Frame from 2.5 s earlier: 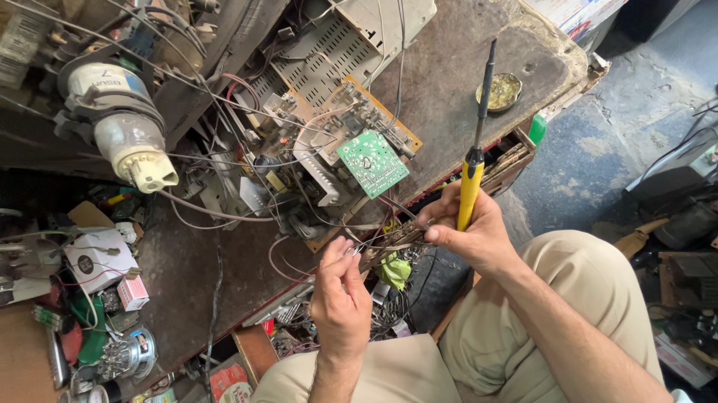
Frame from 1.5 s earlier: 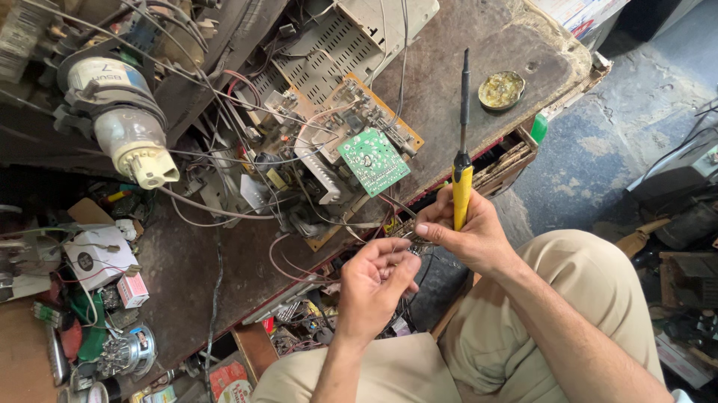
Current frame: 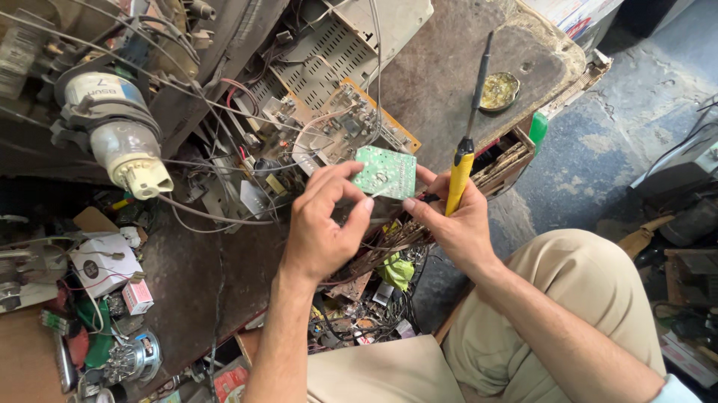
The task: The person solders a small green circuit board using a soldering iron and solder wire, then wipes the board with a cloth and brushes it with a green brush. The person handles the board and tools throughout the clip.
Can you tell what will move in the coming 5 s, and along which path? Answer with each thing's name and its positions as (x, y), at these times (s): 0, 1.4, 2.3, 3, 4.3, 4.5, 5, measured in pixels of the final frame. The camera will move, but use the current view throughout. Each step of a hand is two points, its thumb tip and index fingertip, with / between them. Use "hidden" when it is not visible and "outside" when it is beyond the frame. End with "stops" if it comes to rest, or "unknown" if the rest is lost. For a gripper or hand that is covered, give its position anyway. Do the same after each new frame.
yellow-handled soldering iron: (466, 147) (504, 140) (513, 141) (436, 141) (438, 144) (434, 143) (466, 143)
small green circuit board: (385, 172) (379, 167) (378, 169) (379, 168) (366, 163) stops
thin silver solder wire: (374, 195) hidden hidden (364, 197) (354, 189) stops
left hand: (367, 201)/(359, 199) (365, 200)/(360, 191) (355, 195)/(347, 194) (359, 202)/(358, 187) (348, 196)/(343, 193) stops
right hand: (411, 204)/(434, 188) (502, 177)/(520, 148) (532, 167)/(548, 148) (412, 193)/(413, 180) (390, 192)/(408, 190) (389, 192)/(408, 189) (444, 186)/(450, 172)

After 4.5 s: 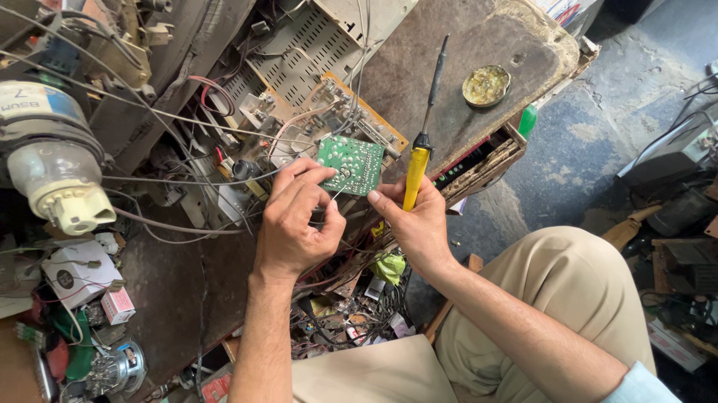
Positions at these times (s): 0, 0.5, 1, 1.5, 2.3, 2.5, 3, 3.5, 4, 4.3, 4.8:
yellow-handled soldering iron: (422, 142) (455, 142) (462, 154) (481, 155) (459, 180) (459, 185) (460, 181) (470, 162) (411, 136) (429, 135) (457, 102)
small green circuit board: (350, 166) (350, 169) (350, 170) (351, 172) (354, 179) (355, 180) (355, 182) (348, 181) (353, 180) (350, 181) (375, 142)
thin silver solder wire: (337, 195) (337, 199) (336, 198) (338, 195) (343, 201) (345, 201) (347, 200) (309, 208) (339, 175) (332, 161) (356, 185)
left hand: (330, 203)/(325, 199) (333, 205)/(325, 201) (333, 205)/(326, 204) (332, 199)/(329, 195) (337, 207)/(333, 203) (338, 204)/(333, 203) (341, 205)/(337, 203) (308, 218)/(309, 218) (326, 181)/(319, 179) (324, 166)/(317, 166) (348, 159)/(340, 155)
right hand: (375, 195)/(395, 192) (433, 188)/(439, 173) (490, 182)/(498, 160) (498, 175)/(517, 162) (486, 194)/(495, 172) (484, 199)/(493, 177) (483, 194)/(492, 174) (488, 183)/(497, 162) (373, 195)/(394, 184) (376, 196)/(402, 176) (398, 167)/(426, 152)

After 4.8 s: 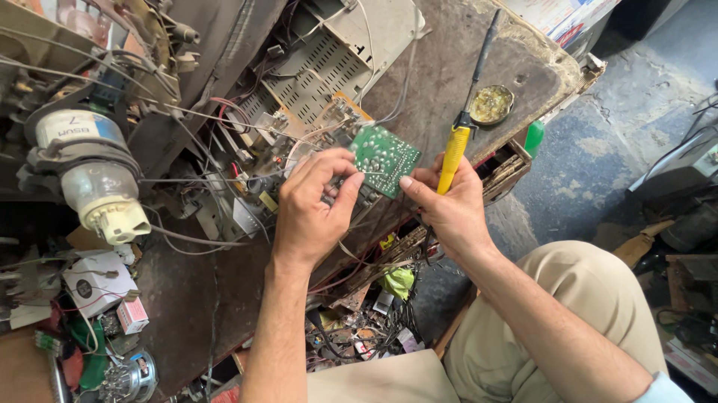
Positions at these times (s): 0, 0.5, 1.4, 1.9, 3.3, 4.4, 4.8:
yellow-handled soldering iron: (462, 121) (450, 125) (445, 131) (499, 163) (463, 191) (472, 186) (464, 191)
small green circuit board: (384, 159) (368, 167) (372, 169) stops
thin silver solder wire: (366, 200) (392, 227) (368, 189) stops
left hand: (358, 175)/(351, 171) (377, 228)/(371, 223) (362, 196)/(354, 191) (358, 197)/(349, 195) stops
right hand: (406, 182)/(433, 168) (397, 187)/(421, 172) (400, 185)/(420, 169) (526, 185)/(535, 171) (490, 206)/(499, 183) (497, 201)/(508, 184) (491, 204)/(500, 183)

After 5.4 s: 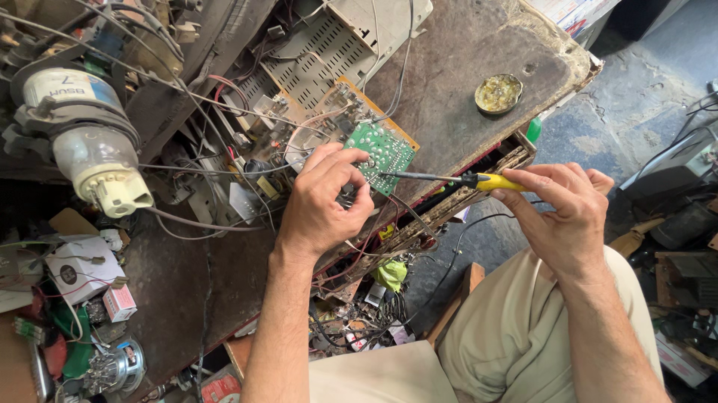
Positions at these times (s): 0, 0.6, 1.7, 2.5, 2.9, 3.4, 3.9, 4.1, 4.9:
yellow-handled soldering iron: (470, 180) (470, 179) (481, 171) (475, 174) (475, 174) (478, 174) (485, 171) (479, 173) (479, 174)
thin silver solder wire: (374, 180) (374, 181) (377, 170) (382, 166) (382, 166) (380, 173) (375, 179) (376, 179) (381, 170)
left hand: (363, 185)/(358, 184) (363, 186)/(357, 186) (369, 176)/(363, 174) (373, 172)/(368, 170) (374, 171)/(368, 169) (369, 179)/(364, 177) (367, 184)/(361, 182) (367, 185)/(360, 183) (372, 175)/(368, 173)
right hand: (496, 195)/(506, 173) (496, 196)/(507, 172) (505, 187)/(517, 171) (501, 191)/(511, 171) (501, 191)/(511, 171) (502, 190)/(512, 170) (508, 187)/(523, 168) (503, 190)/(515, 170) (503, 191)/(513, 171)

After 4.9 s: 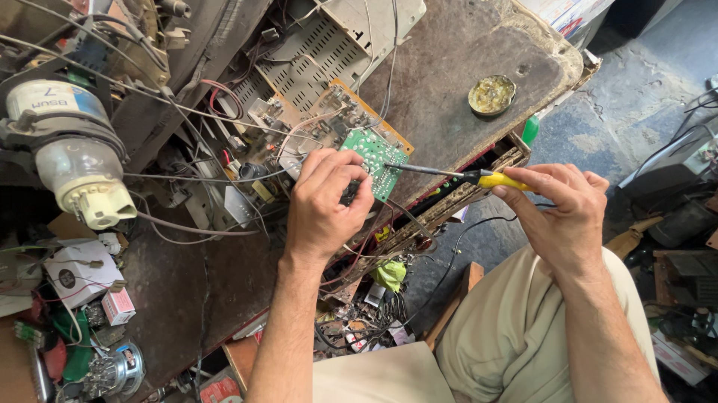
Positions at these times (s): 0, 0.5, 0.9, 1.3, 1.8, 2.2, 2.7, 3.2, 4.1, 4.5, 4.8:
yellow-handled soldering iron: (472, 176) (470, 177) (474, 177) (478, 176) (476, 177) (472, 177) (526, 146) (569, 131) (422, 160) (459, 144) (486, 122)
small green circuit board: (374, 161) (375, 162) (374, 162) (376, 163) (375, 164) (375, 164) (373, 164) (344, 160) (353, 173) (379, 156) (401, 146)
thin silver solder wire: (374, 174) (375, 170) (368, 186) (367, 188) (365, 190) (366, 189) (364, 193) (442, 189) (416, 106) stops
left hand: (364, 179)/(360, 176) (369, 176)/(365, 172) (360, 192)/(354, 192) (359, 194)/(352, 194) (358, 195)/(352, 195) (358, 196)/(351, 196) (357, 199)/(350, 196) (444, 157)/(438, 153) (362, 209)/(350, 179) (392, 196)/(378, 167) (390, 193)/(372, 173)
right hand: (496, 193)/(506, 173) (495, 194)/(507, 173) (498, 194)/(510, 174) (502, 192)/(516, 171) (499, 194)/(511, 173) (499, 195)/(511, 172) (548, 163)/(564, 152) (569, 160)/(581, 150) (383, 206)/(406, 189) (417, 173)/(422, 169) (444, 158)/(444, 165)

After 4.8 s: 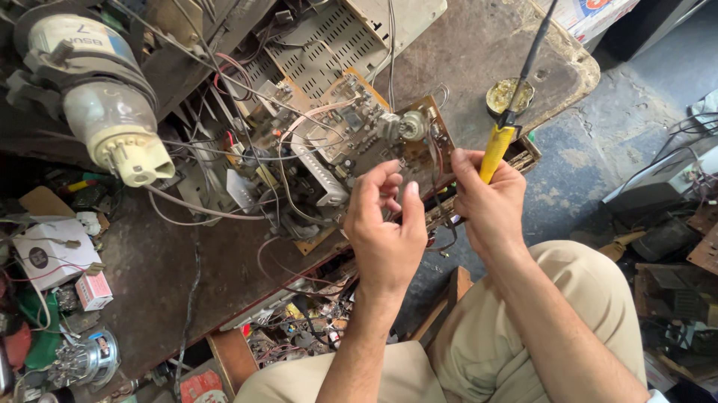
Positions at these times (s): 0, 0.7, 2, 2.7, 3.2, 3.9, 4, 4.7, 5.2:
yellow-handled soldering iron: (507, 121) (454, 172) (504, 130) (520, 176) (505, 179) stops
small green circuit board: (426, 137) (401, 155) (409, 143) (397, 145) stops
left hand: (411, 184)/(395, 162) (411, 175)/(400, 161) (404, 175)/(392, 148) stops
right hand: (461, 155)/(459, 162) (419, 196)/(420, 190) (483, 175)/(512, 146) (541, 198)/(560, 185) (527, 201)/(542, 180) stops

